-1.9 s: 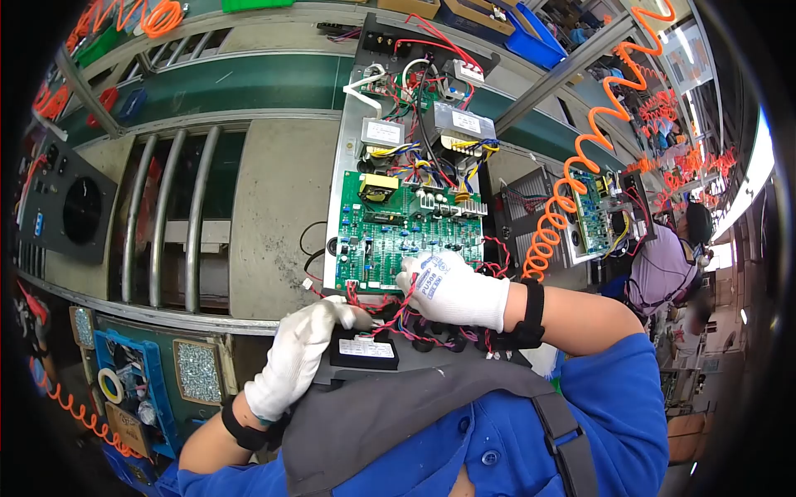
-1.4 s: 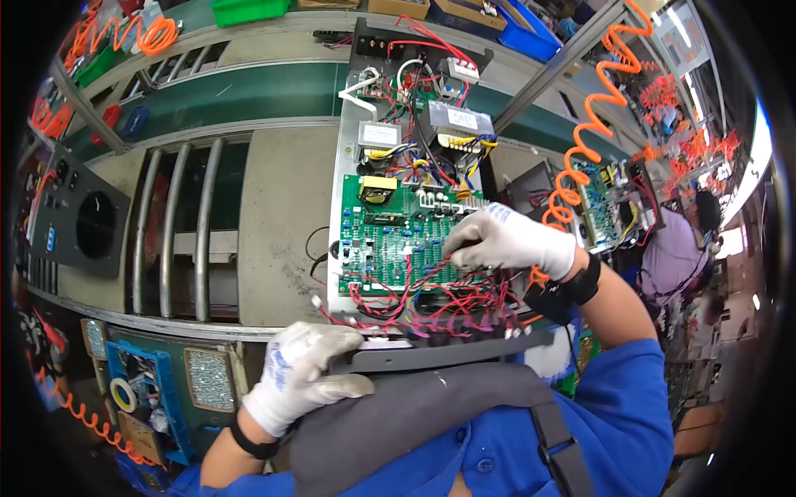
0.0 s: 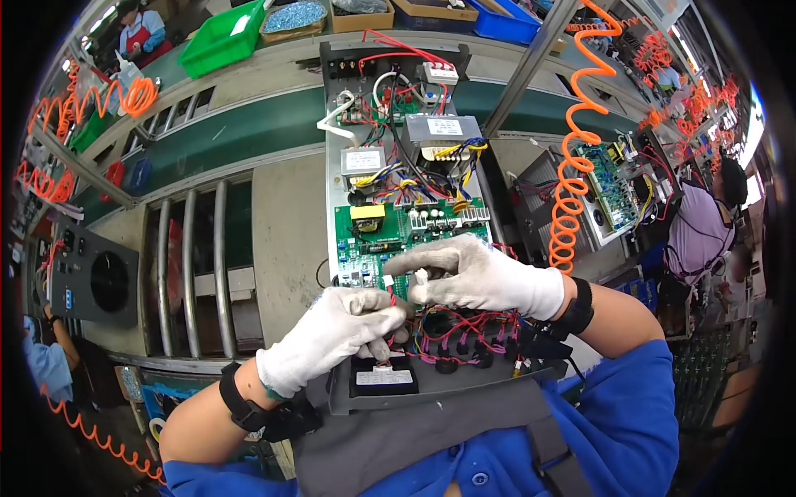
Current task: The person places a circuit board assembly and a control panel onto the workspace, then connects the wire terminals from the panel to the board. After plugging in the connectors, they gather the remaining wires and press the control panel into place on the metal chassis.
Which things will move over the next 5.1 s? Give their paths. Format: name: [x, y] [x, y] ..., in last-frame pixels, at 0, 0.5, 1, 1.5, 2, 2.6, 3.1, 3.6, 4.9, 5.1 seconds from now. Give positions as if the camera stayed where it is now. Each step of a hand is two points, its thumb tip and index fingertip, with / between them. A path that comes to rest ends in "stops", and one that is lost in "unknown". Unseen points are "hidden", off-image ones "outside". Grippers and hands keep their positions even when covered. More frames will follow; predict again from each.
red-black twisted wire with white connector: [418, 311] [418, 312] [389, 331] [375, 337] [375, 338] [389, 330] [389, 330] [389, 330] [378, 332] [376, 332]
red-black twisted meter wire with white connector: [393, 311] [382, 328] [368, 338] [345, 356] [349, 348] [379, 360] [394, 333] [395, 339] stops
left hand: [402, 312]/[403, 323] [392, 294]/[388, 298] [358, 307]/[352, 300] [318, 336]/[322, 335] [324, 331]/[331, 333] [378, 339]/[369, 354] [372, 306]/[381, 308] [347, 349]/[369, 332] [342, 347]/[362, 337] [343, 345]/[360, 337]
right hand: [413, 292]/[390, 275] [404, 290]/[399, 284] [376, 315]/[372, 310] [383, 329]/[386, 317] [380, 325]/[386, 320] [403, 299]/[396, 300] [409, 308]/[400, 294] [403, 315]/[392, 312] [406, 311]/[399, 307] [407, 311]/[400, 308]

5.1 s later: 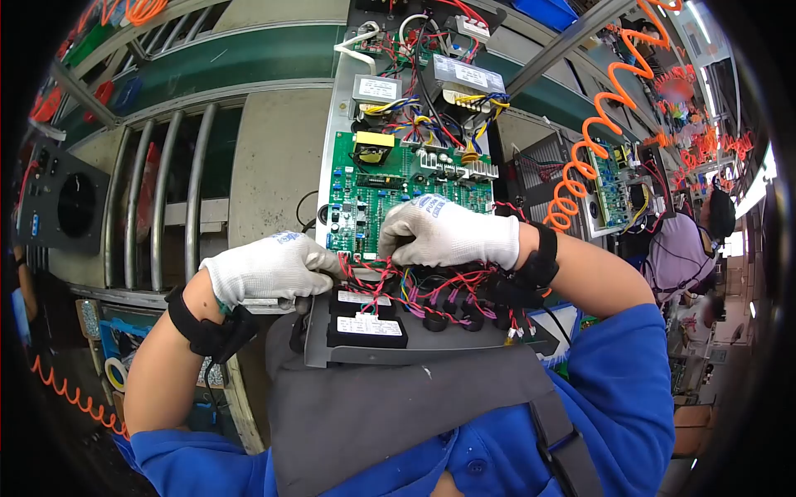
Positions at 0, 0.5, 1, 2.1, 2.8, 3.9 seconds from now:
left hand: [323, 284]/[342, 278] [327, 292]/[332, 287] [325, 290]/[324, 286] [376, 258]/[369, 251] [337, 298]/[332, 279] [356, 265]/[366, 249]
right hand: [400, 256]/[393, 252] [402, 261]/[394, 254] [399, 268]/[402, 256] [402, 250]/[395, 234] [383, 256]/[395, 250] [435, 244]/[426, 235]

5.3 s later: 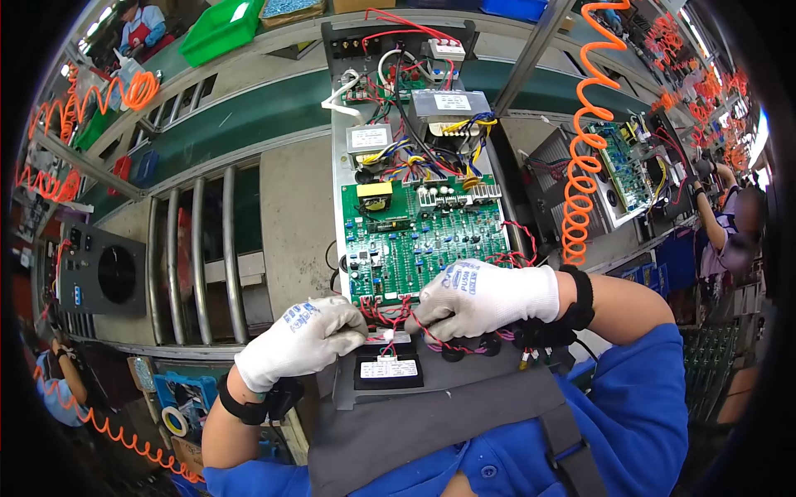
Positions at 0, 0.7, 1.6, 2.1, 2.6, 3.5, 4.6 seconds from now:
black cable with white connector: [327, 253] [327, 253] [327, 253] [327, 253] [327, 253] [327, 253] [282, 292]
left hand: [358, 339]/[357, 334] [363, 316]/[369, 307] [401, 294]/[401, 271] [396, 292]/[390, 298] [370, 341]/[377, 315] [372, 331]/[375, 316] [278, 319]/[279, 303]
right hand: [437, 341]/[418, 332] [438, 291]/[430, 281] [419, 280]/[415, 270] [425, 287]/[427, 275] [426, 296]/[416, 290] [424, 293]/[417, 288] [387, 263]/[381, 248]

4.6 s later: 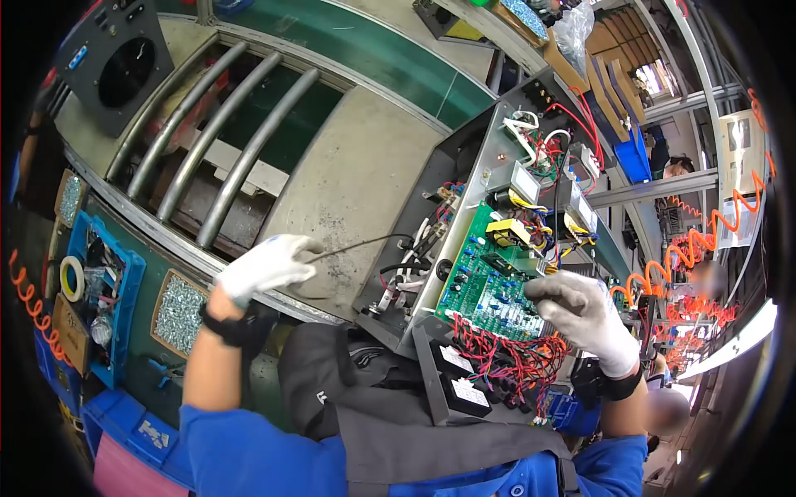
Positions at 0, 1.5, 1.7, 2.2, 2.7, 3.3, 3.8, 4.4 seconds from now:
black cable with white connector: [348, 247] [513, 223] [493, 214] [347, 232] [356, 241] [357, 243] [362, 236] [368, 233]
left hand: [321, 272]/[321, 251] [482, 236]/[499, 186] [468, 242]/[474, 193] [421, 264]/[429, 266] [427, 284]/[444, 276] [429, 282]/[445, 273] [444, 273]/[437, 236] [438, 270]/[441, 233]
right hand: [541, 309]/[532, 291] [508, 195]/[507, 204] [487, 187]/[498, 176] [462, 261]/[455, 244] [501, 255]/[513, 217] [492, 254]/[511, 214] [495, 255]/[514, 214] [454, 282]/[463, 250]

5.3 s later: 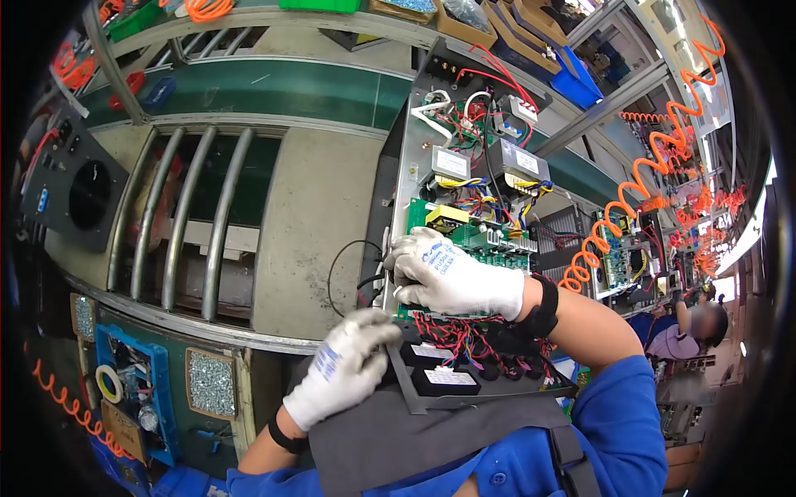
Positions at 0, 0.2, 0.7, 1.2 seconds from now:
grey control panel with meters: [479, 378] [489, 386] [475, 400] [475, 400]
black cable with white connector: [332, 267] [333, 281] [364, 293] [351, 291]
left hand: [378, 349]/[388, 328] [391, 389]/[403, 370] [368, 310]/[372, 295] [344, 316]/[348, 308]
right hand: [401, 296]/[402, 280] [383, 285]/[393, 271] [420, 294]/[423, 301] [482, 308]/[465, 293]

